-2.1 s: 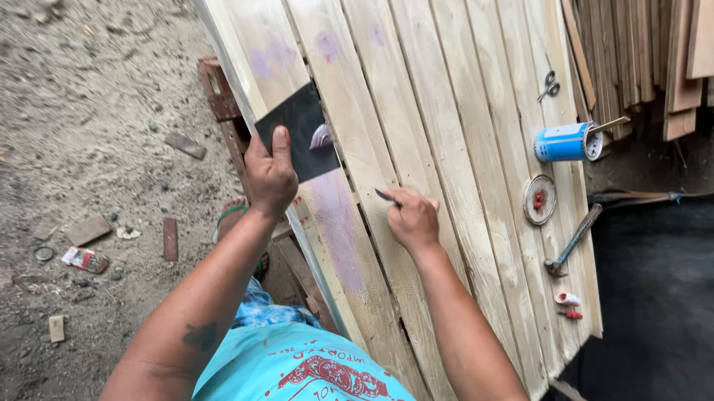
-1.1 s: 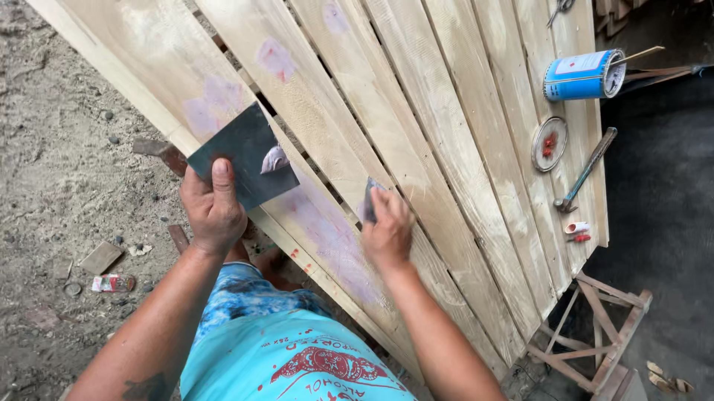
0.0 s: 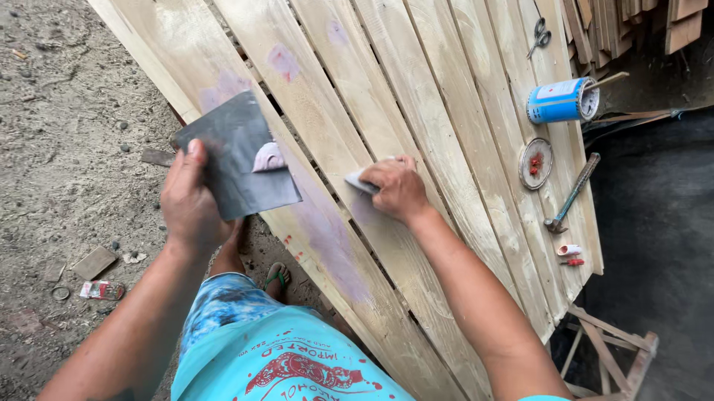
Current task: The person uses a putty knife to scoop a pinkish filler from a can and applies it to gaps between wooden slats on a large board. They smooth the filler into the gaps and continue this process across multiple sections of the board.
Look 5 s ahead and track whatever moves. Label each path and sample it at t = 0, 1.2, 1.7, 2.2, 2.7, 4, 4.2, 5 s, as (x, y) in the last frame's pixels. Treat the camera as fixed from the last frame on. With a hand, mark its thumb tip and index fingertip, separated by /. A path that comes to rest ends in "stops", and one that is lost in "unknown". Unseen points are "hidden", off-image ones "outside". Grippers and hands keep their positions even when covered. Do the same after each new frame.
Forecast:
large square metal plate: (239, 156) (367, 274) (186, 254) (219, 250) (198, 263) (200, 270) (206, 275) (387, 289)
small metal putty scraper: (361, 182) (420, 310) (347, 162) (398, 231) (351, 167) (369, 201) (346, 153) (473, 290)
left hand: (194, 147)/(215, 137) (347, 260)/(359, 246) (140, 257)/(142, 235) (184, 256)/(192, 237) (160, 274)/(168, 256) (160, 276)/(169, 259) (166, 282)/(173, 260) (363, 295)/(368, 274)
right hand: (380, 183)/(365, 180) (430, 322)/(411, 324) (365, 162)/(347, 163) (411, 244)/(393, 242) (352, 172)/(341, 173) (380, 185)/(367, 191) (368, 152)/(344, 149) (465, 306)/(472, 290)

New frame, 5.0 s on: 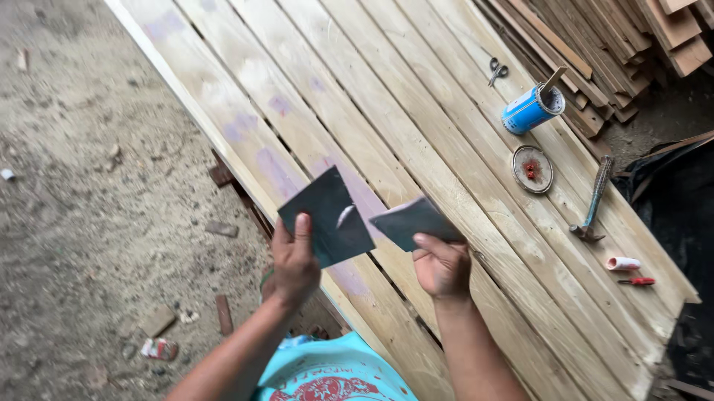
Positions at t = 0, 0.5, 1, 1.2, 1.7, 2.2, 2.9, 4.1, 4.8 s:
large square metal plate: (328, 218) (315, 198) (333, 193) (297, 171) (295, 204) (288, 221) (343, 234) (391, 269) (378, 200)
small metal putty scraper: (415, 225) (371, 236) (371, 215) (383, 214) (409, 256) (371, 219) (426, 250) (423, 243) (382, 266)
left hand: (303, 217)/(311, 206) (287, 200)/(293, 188) (319, 182)/(329, 181) (276, 175)/(282, 167) (277, 200)/(281, 189) (261, 218)/(266, 206) (316, 238)/(324, 224) (371, 244)/(382, 231) (357, 216)/(375, 179)
right hand: (415, 245)/(412, 223) (384, 246)/(365, 229) (382, 222)/(366, 221) (395, 213)/(379, 216) (420, 272)/(403, 263) (372, 214)/(381, 227) (430, 268)/(438, 243) (455, 192)/(405, 163) (377, 272)/(379, 260)

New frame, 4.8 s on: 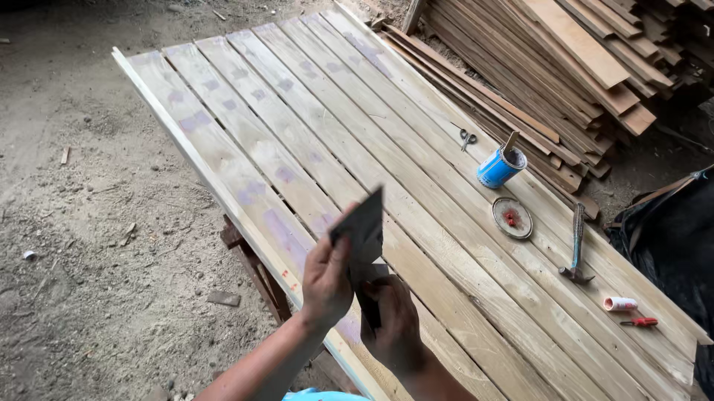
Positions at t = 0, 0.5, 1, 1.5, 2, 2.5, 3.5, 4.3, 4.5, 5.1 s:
large square metal plate: (360, 231) (347, 278) (336, 265) (357, 315) (315, 276) (226, 194) (253, 214) (291, 283) (339, 305) (445, 319)
small metal putty scraper: (370, 292) (452, 254) (327, 319) (393, 274) (385, 259) (323, 222) (315, 203) (409, 305) (434, 361) (501, 398)
left hand: (344, 243)/(358, 214) (328, 264)/(346, 276) (336, 262)/(351, 268) (343, 289)/(349, 276) (305, 262)/(308, 250) (218, 199)/(212, 192) (241, 209)/(237, 209) (286, 289)/(281, 277) (321, 306)/(321, 297) (429, 319)/(429, 305)
right hand: (367, 299)/(366, 285) (443, 277)/(454, 277) (331, 344)/(335, 330) (406, 222)/(396, 201) (376, 257)/(376, 248) (320, 225)/(317, 226) (324, 200)/(318, 203) (415, 321)/(402, 317) (440, 358)/(432, 356) outside/(497, 373)

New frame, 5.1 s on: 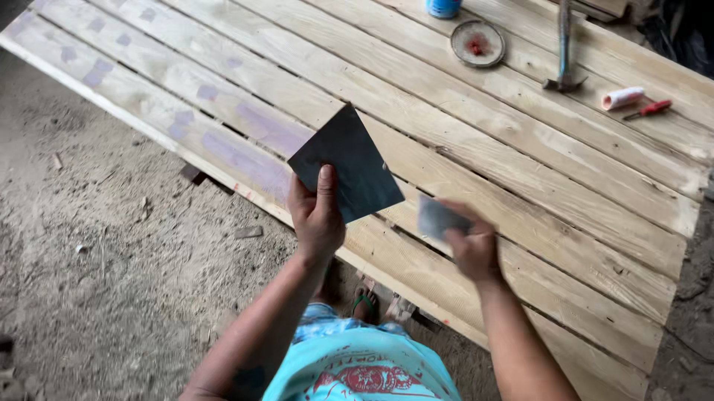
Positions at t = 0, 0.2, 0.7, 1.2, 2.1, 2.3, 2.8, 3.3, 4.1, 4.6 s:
large square metal plate: (346, 164) (342, 189) (276, 181) (308, 154) (334, 139) (295, 147) (238, 270) (355, 203) (542, 239) (532, 244)
small metal putty scraper: (441, 221) (424, 179) (366, 221) (405, 199) (399, 193) (413, 190) (399, 198) (407, 265) hidden hidden
left hand: (325, 168)/(328, 155) (323, 186)/(324, 177) (258, 195)/(259, 184) (289, 154)/(299, 145) (325, 132)/(329, 134) (286, 156)/(287, 156) (219, 273)/(221, 266) (332, 195)/(342, 186) (528, 232)/(532, 236) (529, 234)/(525, 235)
right hand: (444, 225)/(432, 199) (456, 196)/(433, 180) (375, 222)/(354, 203) (412, 187)/(400, 154) (400, 191)/(389, 188) (414, 189)/(406, 188) (406, 198)/(402, 192) (409, 283)/(397, 250) outside outside

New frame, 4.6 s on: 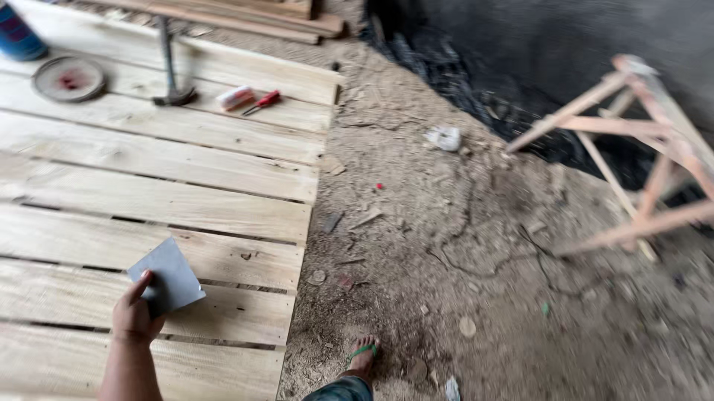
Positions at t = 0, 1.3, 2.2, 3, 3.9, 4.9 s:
large square metal plate: (167, 278) (257, 182) (264, 103) outside outside outside
small metal putty scraper: hidden (320, 37) outside outside stops
left hand: (148, 271)/(158, 272) (255, 189)/(270, 194) (265, 108)/(253, 120) outside/(6, 38) outside outside
right hand: (476, 362)/(469, 343) (340, 35)/(327, 34) outside outside outside outside

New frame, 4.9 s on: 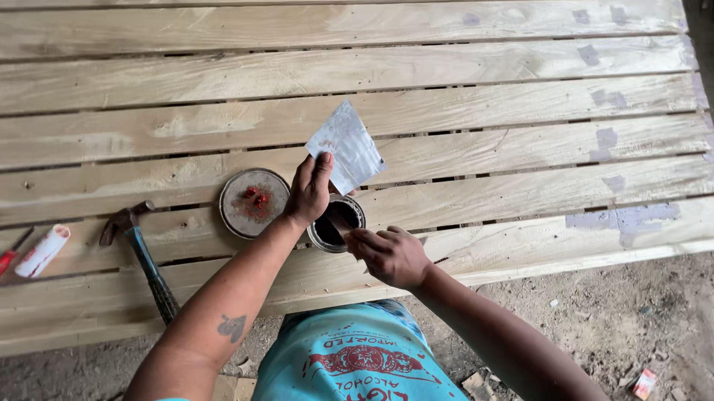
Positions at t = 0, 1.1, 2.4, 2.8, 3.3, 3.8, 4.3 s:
large square metal plate: (345, 147) (300, 164) (341, 144) (300, 154) (324, 143) (327, 144) (332, 147)
wooden stirring stick: (343, 227) (342, 217) (346, 217) (342, 211) (349, 207) (348, 213) (366, 218)
left hand: (326, 155)/(341, 156) (286, 185)/(297, 181) (326, 156)/(331, 158) (291, 172)/(297, 173) (309, 158)/(314, 157) (312, 157)/(320, 158) (319, 159)/(321, 160)
right hand: (360, 257)/(348, 241) (357, 234)/(351, 221) (366, 239)/(347, 223) (351, 226)/(346, 215) (366, 231)/(349, 216) (385, 251)/(362, 231) (383, 221)/(381, 208)

